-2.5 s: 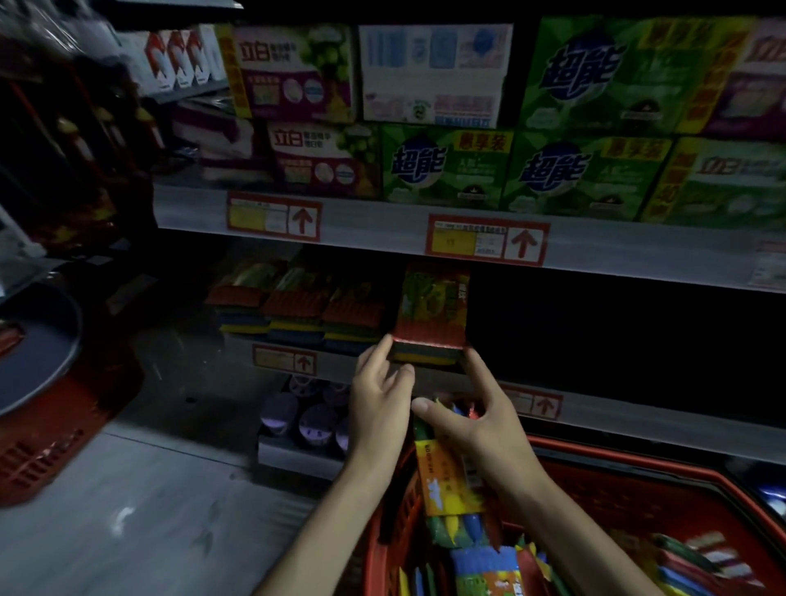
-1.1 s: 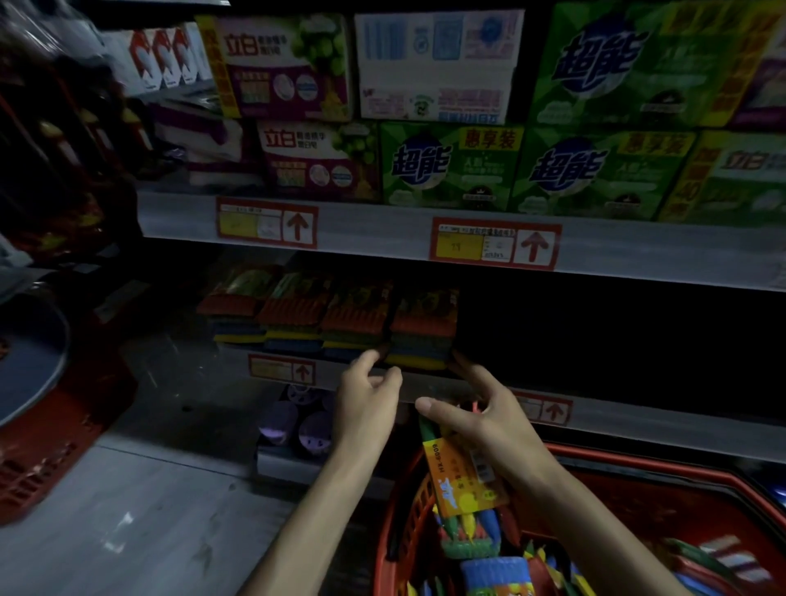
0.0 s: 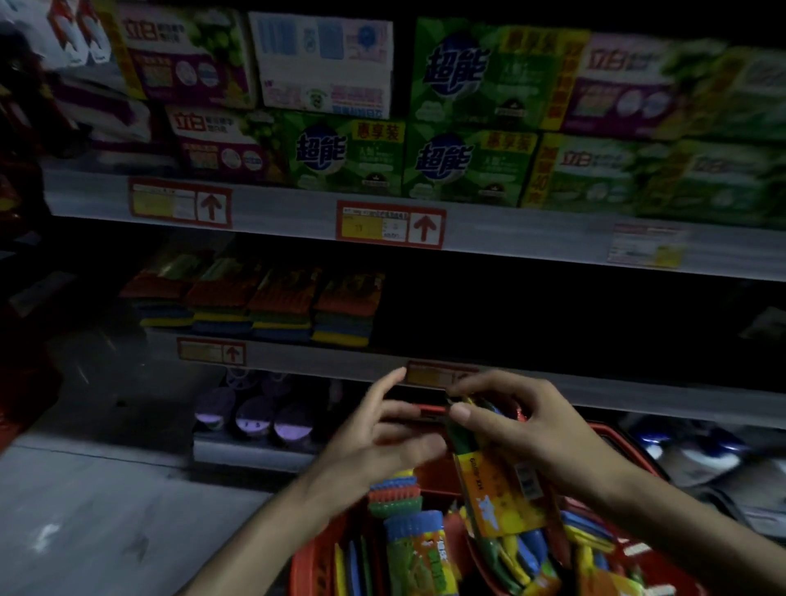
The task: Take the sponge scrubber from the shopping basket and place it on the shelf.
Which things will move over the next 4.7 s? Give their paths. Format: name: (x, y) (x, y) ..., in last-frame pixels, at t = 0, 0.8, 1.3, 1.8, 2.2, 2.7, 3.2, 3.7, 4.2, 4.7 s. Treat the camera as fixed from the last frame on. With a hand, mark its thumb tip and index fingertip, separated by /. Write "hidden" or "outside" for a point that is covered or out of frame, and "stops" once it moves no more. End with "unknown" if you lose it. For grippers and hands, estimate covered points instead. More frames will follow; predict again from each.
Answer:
red-topped multicolor sponge pack: (501, 479) (505, 431) (502, 438) (443, 409) (452, 381) (439, 350) (425, 333) (419, 310) (418, 307) (406, 310)
left hand: (437, 443)/(409, 366) (495, 412)/(520, 430) (521, 437)/(523, 438) (412, 393)/(444, 401) (444, 375)/(442, 378) (424, 368)/(405, 363) (397, 351)/(392, 350) (391, 341)/(389, 344) (382, 339)/(386, 343) (369, 333)/(373, 337)
right hand: (467, 411)/(451, 383) (531, 545)/(534, 338) (516, 519)/(513, 340) (481, 436)/(485, 400) (485, 413)/(486, 410) (473, 391)/(468, 404) (461, 376)/(456, 377) (451, 349)/(448, 350) (446, 344)/(442, 340) (439, 337)/(439, 334)

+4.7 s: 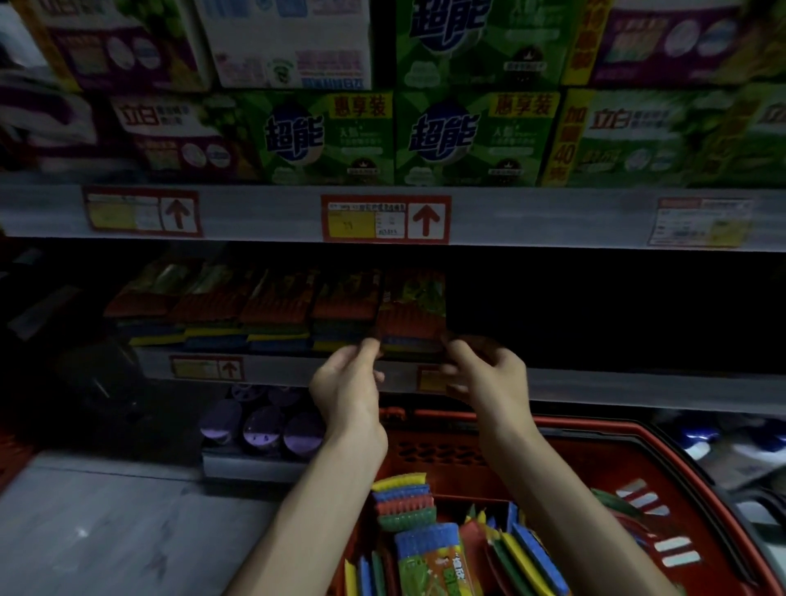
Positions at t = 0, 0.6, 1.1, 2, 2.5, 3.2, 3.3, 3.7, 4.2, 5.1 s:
left hand: (372, 341)/(377, 345) (380, 364)/(364, 340) (386, 359)/(374, 333) (365, 370)/(368, 347) (301, 382)/(306, 369) (295, 361)/(304, 350) (292, 361)/(301, 350) (292, 361)/(300, 348) (302, 357)/(309, 345) (358, 363)/(368, 352)
right hand: (451, 341)/(450, 337) (433, 360)/(440, 326) (425, 350)/(435, 320) (429, 369)/(432, 340) (351, 358)/(347, 360) (354, 344)/(353, 347) (353, 343)/(349, 347) (353, 346)/(346, 352) (355, 348)/(351, 353) (439, 331)/(438, 314)

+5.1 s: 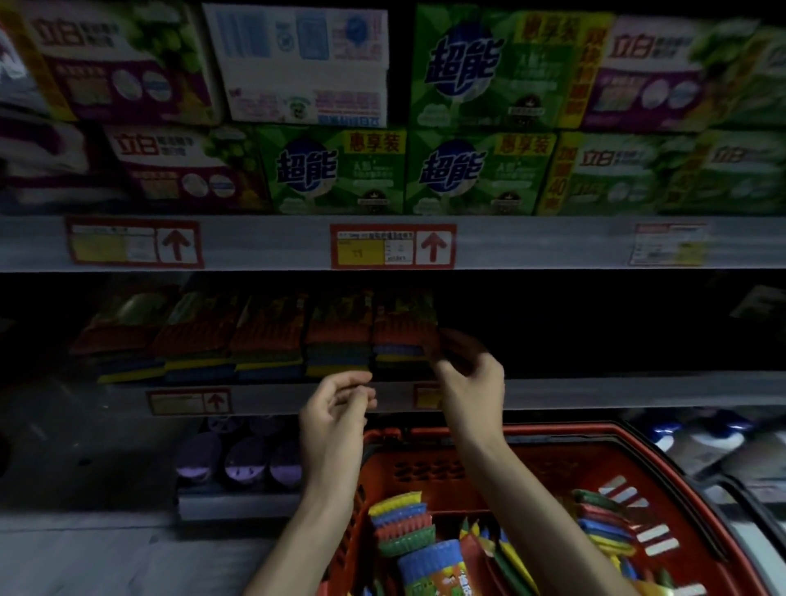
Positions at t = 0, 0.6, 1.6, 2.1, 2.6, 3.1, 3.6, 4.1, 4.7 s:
blue-topped multicolor sponge pack: (435, 574) (435, 574) (435, 574) (431, 589) (456, 582) (419, 525) (426, 501) (495, 492) (529, 455)
red-topped multicolor sponge pack: (500, 564) (500, 564) (500, 564) (500, 564) (509, 561) (492, 549) (535, 506) (591, 528) (633, 497)
left hand: (360, 386)/(370, 375) (371, 397)/(384, 385) (553, 571)/(523, 485) outside/(464, 546) outside/(472, 542) (501, 582)/(453, 543) outside/(444, 481) (585, 595)/(580, 475) (675, 533)/(618, 441)
right hand: (436, 349)/(434, 333) (437, 359)/(435, 333) (636, 588)/(581, 481) outside/(569, 551) outside/(546, 528) outside/(532, 538) (619, 514)/(580, 465) (651, 497)/(614, 484) (740, 463)/(700, 454)

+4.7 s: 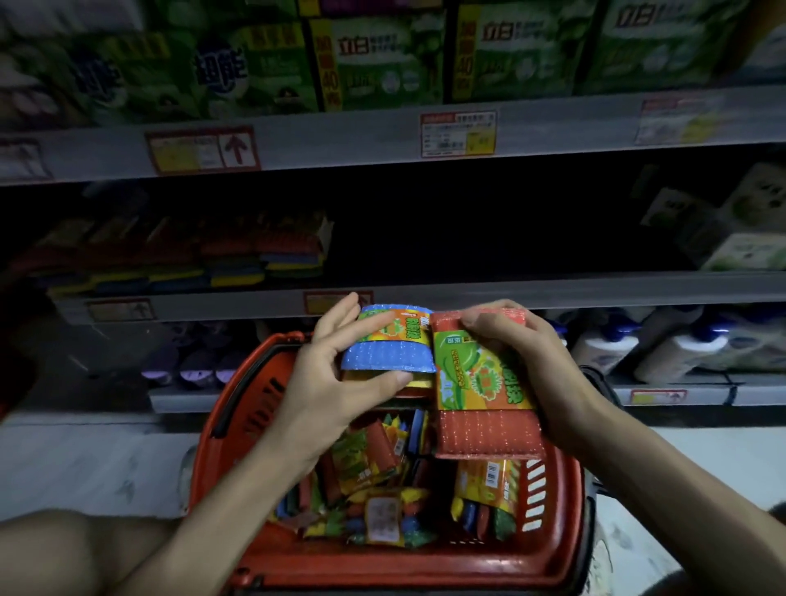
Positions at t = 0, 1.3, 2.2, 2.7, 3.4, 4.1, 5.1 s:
blue-topped multicolor sponge pack: (391, 347) (347, 316) (368, 254) (359, 234) (349, 235) stops
red-topped multicolor sponge pack: (485, 382) (448, 357) (387, 388) (378, 359) (369, 335) (370, 332) (429, 316)
left hand: (410, 376)/(397, 314) (354, 312)/(343, 289) (342, 274)/(333, 263) (338, 262)/(329, 264) (319, 263)/(326, 280) (299, 259)/(314, 280) (432, 376)/(404, 323)
right hand: (465, 320)/(465, 322) (444, 285)/(417, 267) (373, 327)/(390, 275) (354, 300)/(386, 249) (340, 278)/(365, 257) (346, 273)/(366, 244) (448, 251)/(431, 282)

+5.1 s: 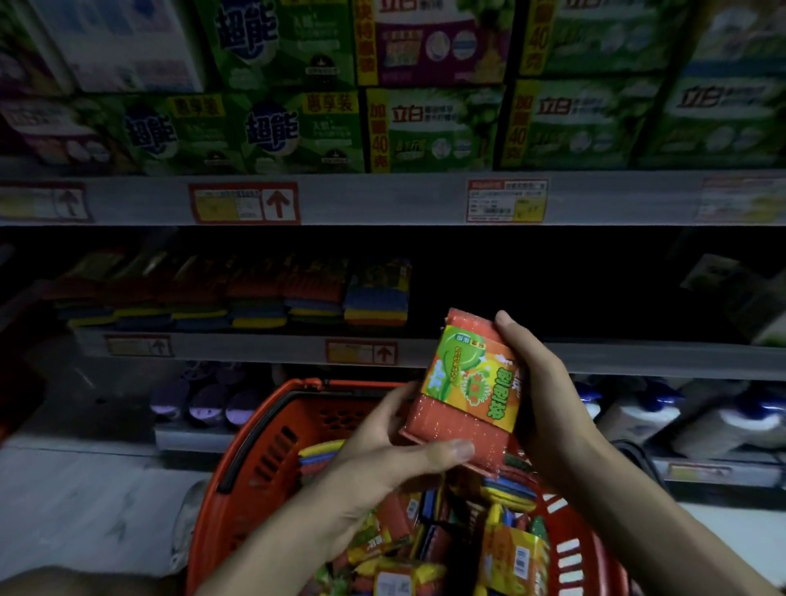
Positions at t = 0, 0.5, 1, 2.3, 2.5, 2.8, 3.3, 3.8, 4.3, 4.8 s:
red-topped multicolor sponge pack: (468, 390) (460, 378) (464, 358) (470, 289) (459, 284) (452, 283) (445, 287) (444, 294) stops
left hand: (472, 462)/(435, 388) (462, 428)/(429, 375) (460, 399)/(425, 359) (446, 354)/(427, 313) (441, 350)/(420, 309) (433, 344)/(409, 311) (429, 332)/(403, 304) (435, 322)/(400, 300) (416, 342)/(407, 313) (431, 362)/(420, 317)
right hand: (491, 319)/(465, 345) (495, 321)/(464, 335) (504, 334)/(503, 319) (490, 332)/(487, 334) (484, 321)/(483, 321) (478, 316)/(481, 313) (470, 313)/(474, 304) (469, 314)/(470, 295) (478, 330)/(475, 305) (476, 339)/(478, 311)

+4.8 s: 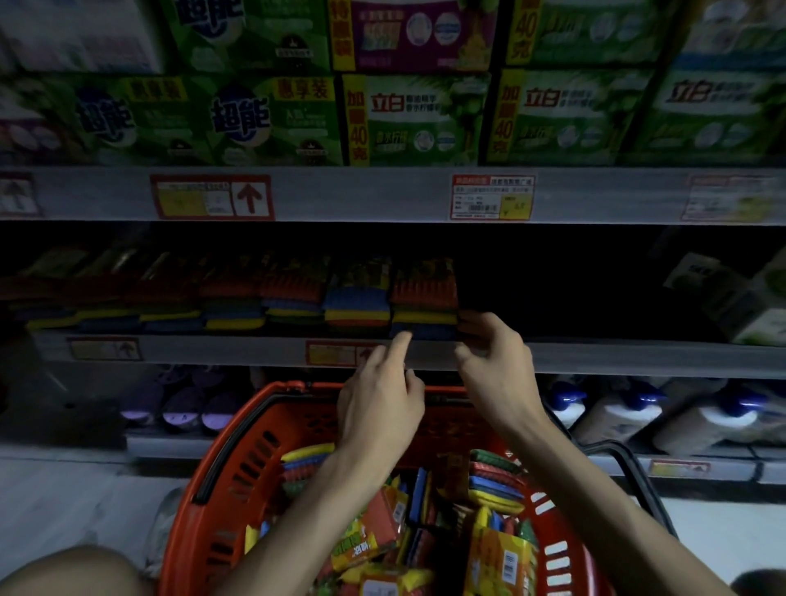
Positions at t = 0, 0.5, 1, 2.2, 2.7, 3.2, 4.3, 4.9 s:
green-topped multicolor sponge pack: (501, 558) (501, 558) (501, 558) (507, 581) (476, 578) (394, 554) (412, 440) (392, 430)
yellow-faced multicolor sponge pack: (489, 479) (489, 479) (489, 479) (489, 479) (489, 479) (473, 489) (490, 469) (498, 520)
left hand: (414, 364)/(403, 317) (410, 364)/(401, 319) (408, 357)/(401, 323) (541, 593)/(477, 493) (504, 594)/(435, 527) (404, 562)/(381, 534) (414, 447)/(382, 405) (371, 406)/(361, 399)
right hand: (461, 340)/(462, 312) (453, 340)/(459, 317) (449, 346)/(456, 315) (532, 490)/(511, 449) (494, 503)/(496, 449) (473, 511)/(465, 431) (487, 497)/(484, 431) (471, 535)/(478, 478)

